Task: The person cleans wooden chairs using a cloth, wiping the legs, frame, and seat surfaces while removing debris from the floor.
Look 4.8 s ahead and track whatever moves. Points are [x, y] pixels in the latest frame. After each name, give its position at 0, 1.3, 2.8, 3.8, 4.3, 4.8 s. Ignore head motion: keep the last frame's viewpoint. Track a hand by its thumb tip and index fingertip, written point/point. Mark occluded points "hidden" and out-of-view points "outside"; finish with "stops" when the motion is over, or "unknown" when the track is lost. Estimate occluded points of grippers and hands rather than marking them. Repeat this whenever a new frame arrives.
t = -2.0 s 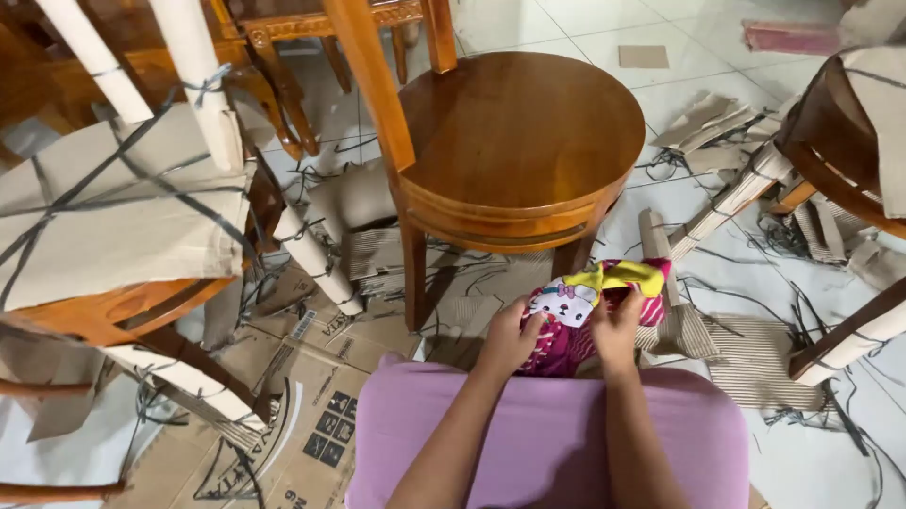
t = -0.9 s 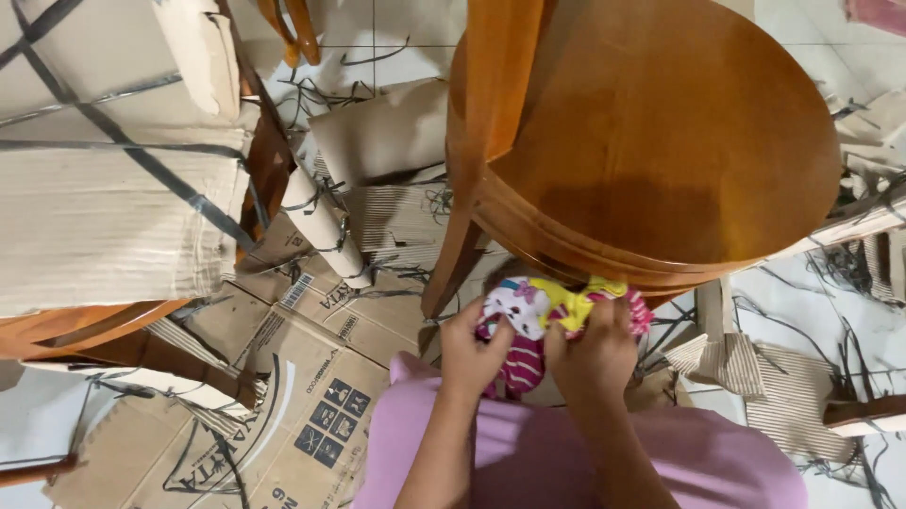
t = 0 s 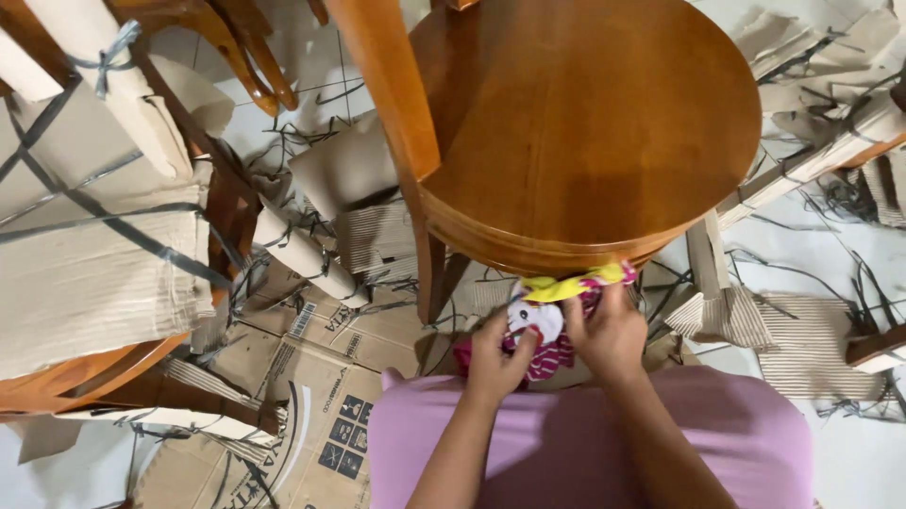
round-seat wooden chair: [578, 124] [578, 124] [607, 70] [695, 113] [712, 115] [712, 115]
pink and yellow patterned cloth: [552, 314] [567, 330] [686, 218] [631, 299] [645, 300] [637, 307]
left hand: [533, 326]/[529, 319] [545, 333]/[540, 325] [511, 262]/[494, 237] [596, 326]/[574, 315] [551, 371]/[543, 340] [542, 370]/[534, 343]
right hand: [567, 295]/[597, 291] [584, 314]/[590, 304] [699, 201]/[729, 188] [654, 256]/[682, 275] [652, 255]/[701, 265] [662, 276]/[693, 270]

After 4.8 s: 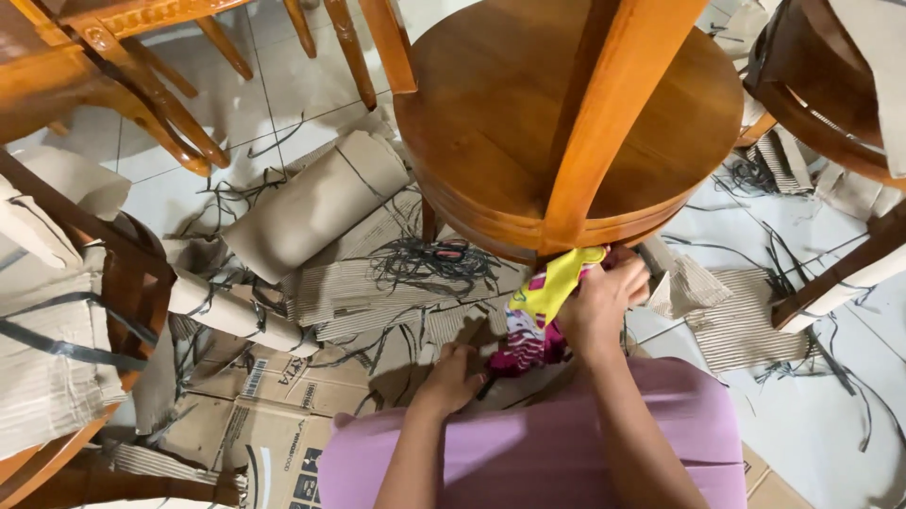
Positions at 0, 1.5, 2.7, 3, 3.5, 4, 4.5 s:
round-seat wooden chair: [563, 120] [563, 120] [563, 120] [563, 120] [563, 120] [563, 120] [599, 132]
pink and yellow patterned cloth: [549, 304] [549, 309] [552, 331] [548, 341] [553, 286] [532, 319] [562, 333]
left hand: [480, 379]/[472, 354] [516, 355]/[517, 330] [488, 340]/[494, 320] [482, 345]/[487, 325] [480, 361]/[484, 333] [471, 354]/[479, 331] [470, 334]/[474, 312]
right hand: [566, 272]/[589, 262] [523, 292]/[525, 286] [524, 322]/[533, 311] [517, 347]/[549, 328] [541, 278]/[575, 267] [519, 305]/[555, 298] [559, 322]/[598, 302]

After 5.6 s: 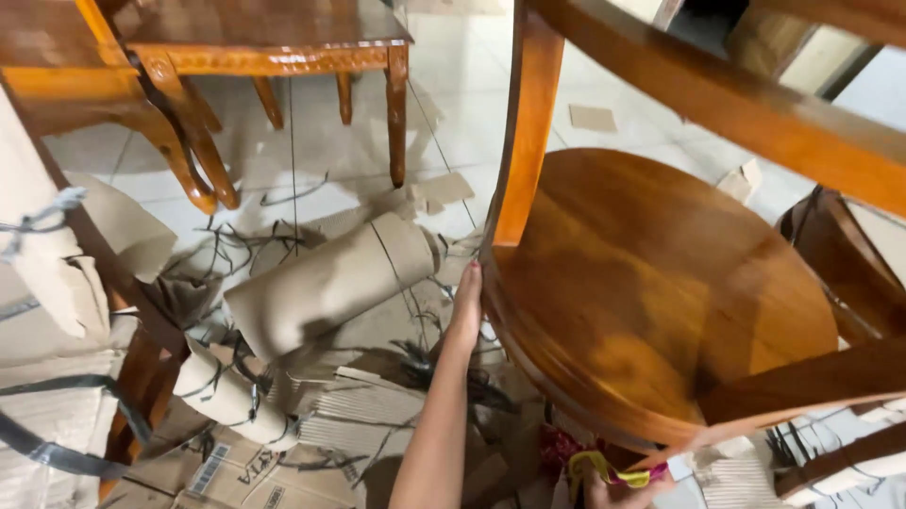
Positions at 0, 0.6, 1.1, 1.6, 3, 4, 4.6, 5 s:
round-seat wooden chair: [651, 290] [662, 322] [588, 299] [605, 290] [608, 265] [618, 300] stops
pink and yellow patterned cloth: [595, 464] [592, 480] [593, 470] [618, 456] outside [601, 472] [647, 460] [566, 469]
left hand: [475, 261]/[488, 254] [496, 334]/[487, 317] [425, 348]/[425, 356] [479, 377]/[463, 369] [463, 341]/[455, 349] [483, 383]/[460, 364] [504, 460]/[449, 408] [510, 464]/[451, 410]
right hand: [592, 456]/[660, 457] [608, 464]/[666, 450] [600, 440]/[640, 429] [645, 411]/[676, 399] outside [542, 478]/[536, 432] [647, 448]/[663, 405] [575, 457]/[573, 423]

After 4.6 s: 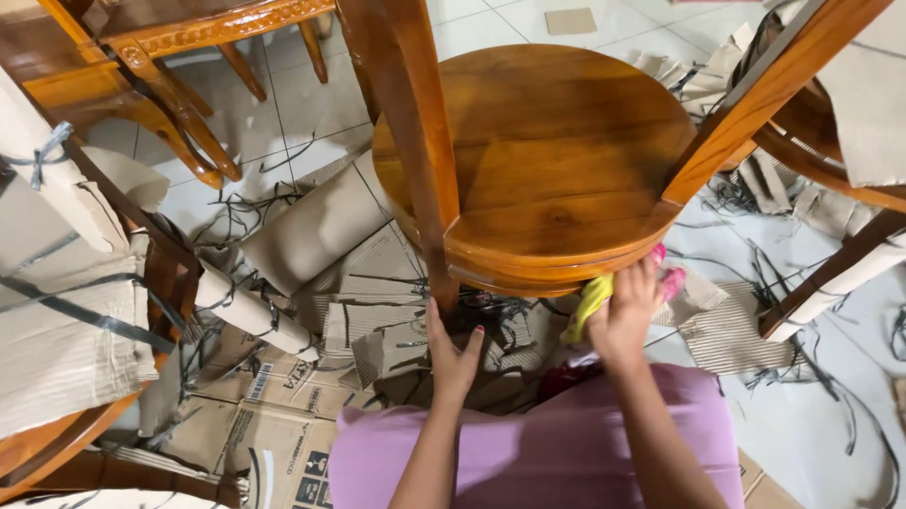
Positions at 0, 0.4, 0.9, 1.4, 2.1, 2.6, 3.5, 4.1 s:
pink and yellow patterned cloth: [602, 304] [536, 326] [586, 301] [516, 307] [524, 306] [593, 311] [516, 313] [491, 311]
left hand: [480, 327]/[429, 294] [487, 330]/[431, 295] [483, 329]/[430, 298] [463, 315]/[452, 289] [445, 323]/[433, 291] [454, 331]/[434, 299] [442, 333]/[436, 302] [437, 331]/[426, 300]
right hand: [601, 294]/[612, 256] [543, 316]/[538, 288] [582, 298]/[589, 268] [451, 308]/[460, 271] [458, 303]/[465, 273] [628, 287]/[643, 259] [457, 305]/[458, 279] [459, 318]/[469, 293]

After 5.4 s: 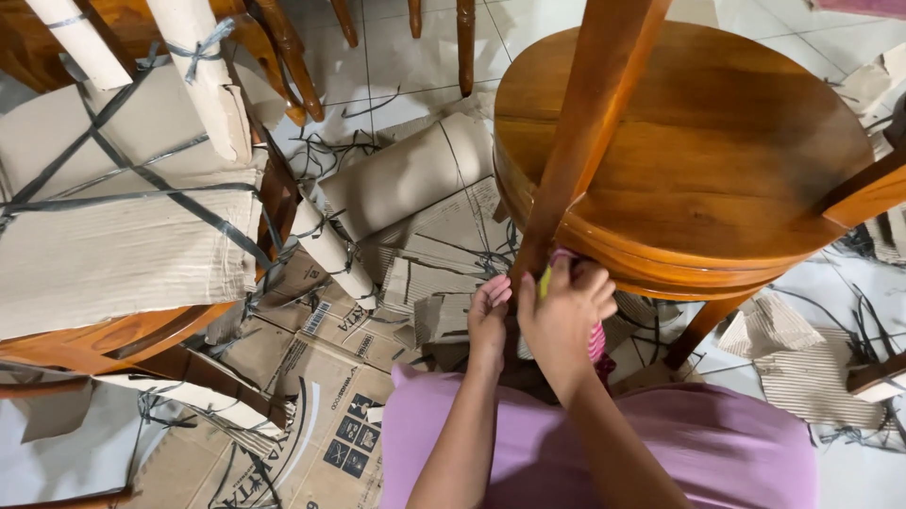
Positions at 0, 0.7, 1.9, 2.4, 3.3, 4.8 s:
round-seat wooden chair: [679, 156] [679, 156] [679, 156] [679, 156] [679, 156] [761, 96]
pink and yellow patterned cloth: [573, 304] [550, 302] [561, 339] [564, 344] [566, 346] [700, 320]
left hand: [504, 306]/[500, 275] [483, 301]/[468, 275] [488, 301]/[477, 278] [481, 294]/[469, 272] [497, 284]/[491, 270] [581, 251]/[553, 240]
right hand: [526, 278]/[561, 257] [528, 292]/[524, 272] [504, 314]/[519, 295] [500, 351]/[508, 322] [524, 336]/[522, 333] [757, 246]/[819, 227]

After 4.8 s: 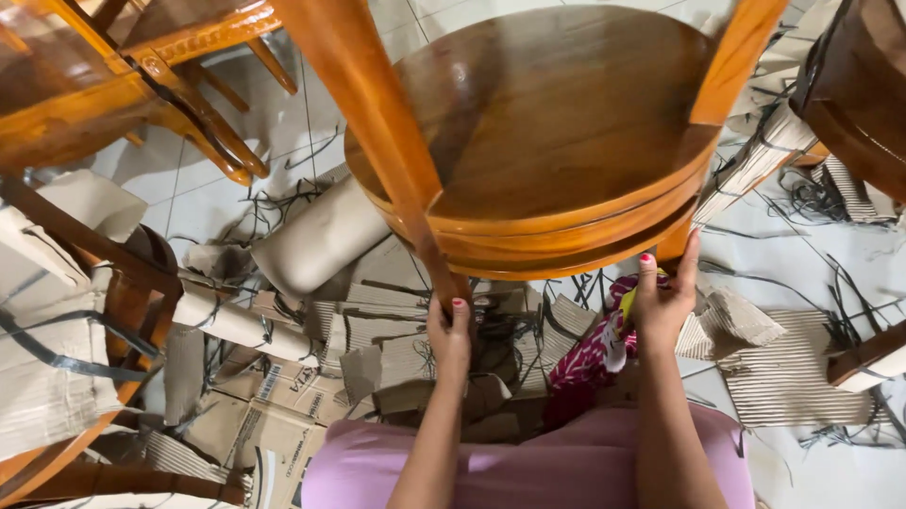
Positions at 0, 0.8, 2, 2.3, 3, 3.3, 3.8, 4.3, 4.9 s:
round-seat wooden chair: [535, 130] [618, 127] [618, 164] [612, 169] [588, 173] stops
pink and yellow patterned cloth: [597, 346] [592, 419] [544, 439] [532, 442] [469, 401] [459, 398] [466, 409] [490, 397] [538, 404]
left hand: [458, 294]/[442, 280] [585, 315]/[566, 310] [585, 342]/[568, 330] [572, 347]/[554, 327] [454, 412]/[454, 355] [411, 357]/[420, 344] [416, 349]/[430, 336] [459, 372]/[481, 369] [489, 421]/[493, 394]
right hand: [647, 257]/[699, 230] [589, 365]/[589, 340] [567, 386]/[560, 384] [580, 366]/[569, 371] [519, 343]/[515, 341] [502, 347]/[498, 342] [473, 411]/[468, 367] [490, 385]/[502, 331] [527, 387]/[525, 388]

